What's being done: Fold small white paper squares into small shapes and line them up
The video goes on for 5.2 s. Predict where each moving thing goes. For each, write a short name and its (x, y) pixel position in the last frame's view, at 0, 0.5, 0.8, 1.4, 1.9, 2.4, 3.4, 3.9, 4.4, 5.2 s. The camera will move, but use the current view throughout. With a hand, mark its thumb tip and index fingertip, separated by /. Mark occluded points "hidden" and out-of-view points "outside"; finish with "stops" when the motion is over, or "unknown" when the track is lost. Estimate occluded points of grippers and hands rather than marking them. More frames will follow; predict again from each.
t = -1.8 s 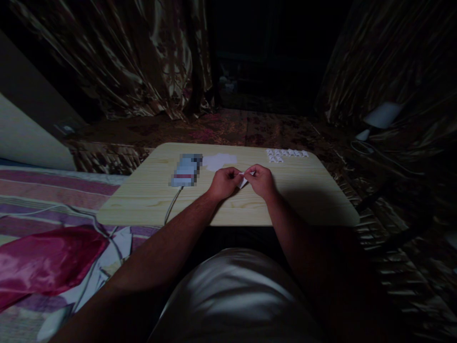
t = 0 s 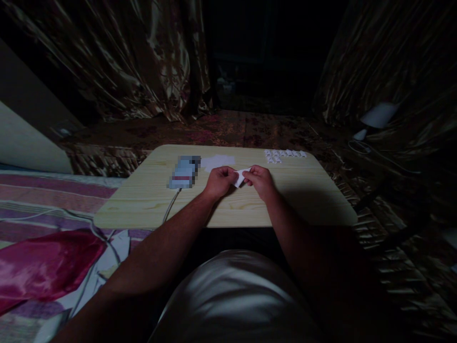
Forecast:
right hand: (243, 173)/(247, 176) (244, 171)/(248, 174) (245, 171)/(249, 173) (246, 170)/(249, 174) (255, 162)/(254, 170) (245, 169)/(247, 173) (240, 175)/(243, 178) (240, 175)/(244, 179) (238, 178)/(242, 182) (239, 181)/(240, 183)

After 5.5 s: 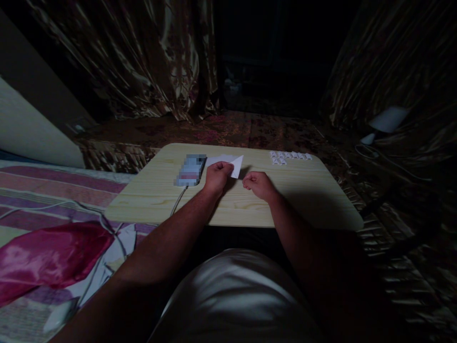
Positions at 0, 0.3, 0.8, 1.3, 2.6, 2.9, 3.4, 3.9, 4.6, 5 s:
small folded white paper: (236, 167) (244, 171) (246, 173) (245, 172) (243, 174) (244, 176) (245, 177) (243, 179) stops
left hand: (235, 167)/(233, 170) (241, 170)/(239, 173) (243, 173)/(240, 175) (242, 174)/(240, 175) (242, 173)/(238, 176) (243, 174)/(240, 177) (245, 174)/(242, 177) (242, 175)/(239, 178) (240, 174)/(240, 176) (243, 173)/(241, 174)
right hand: (244, 182)/(244, 184) (241, 179)/(244, 182) (238, 179)/(239, 182) (238, 179)/(240, 183) (240, 178)/(248, 181) (246, 173)/(251, 179) (247, 173)/(251, 177) (247, 174)/(245, 174) stops

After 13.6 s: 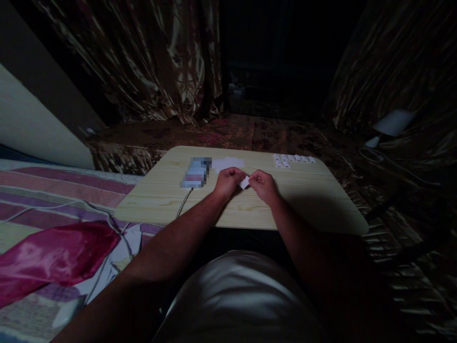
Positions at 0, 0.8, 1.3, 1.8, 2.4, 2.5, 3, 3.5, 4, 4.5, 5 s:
left hand: (245, 175)/(243, 175) (248, 176)/(244, 177) (247, 175)/(242, 178) (248, 177)/(243, 177) (248, 177)/(244, 174) (247, 176)/(243, 174) (244, 174)/(243, 173) (246, 171)/(245, 172) (247, 176)/(243, 178) (247, 178)/(244, 179) (252, 182)/(250, 185)

